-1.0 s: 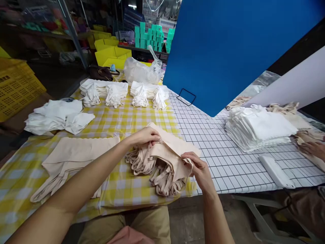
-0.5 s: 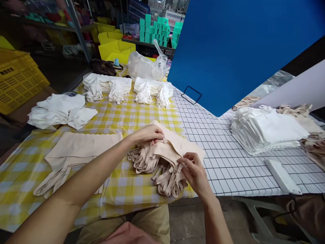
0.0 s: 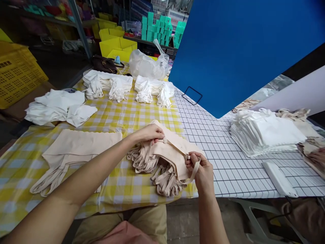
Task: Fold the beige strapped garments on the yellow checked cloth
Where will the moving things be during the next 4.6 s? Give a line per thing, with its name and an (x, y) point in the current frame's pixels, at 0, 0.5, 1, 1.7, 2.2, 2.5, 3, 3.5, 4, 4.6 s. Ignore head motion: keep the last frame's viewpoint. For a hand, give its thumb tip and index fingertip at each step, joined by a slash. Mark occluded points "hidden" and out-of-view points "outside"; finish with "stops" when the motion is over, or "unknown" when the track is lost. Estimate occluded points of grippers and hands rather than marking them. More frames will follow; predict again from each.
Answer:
beige strapped garment: (175, 146) (174, 145) (172, 148) (172, 150) (175, 147) (172, 147) (173, 148) (173, 149) (176, 151) (41, 202)
left hand: (166, 139)/(161, 141) (159, 141)/(162, 140) (147, 155)/(149, 148) (143, 147)/(147, 143) (154, 128)/(153, 126) (153, 127)/(155, 125) (157, 128)/(155, 127) (159, 125)/(157, 128) (119, 117)/(117, 123) outside
right hand: (191, 154)/(189, 155) (191, 157)/(191, 156) (195, 180)/(183, 180) (179, 200)/(170, 192) (204, 162)/(202, 159) (200, 155)/(204, 153) (204, 156)/(203, 155) (201, 153)/(201, 157) (221, 162)/(222, 160) (103, 184)/(106, 188)

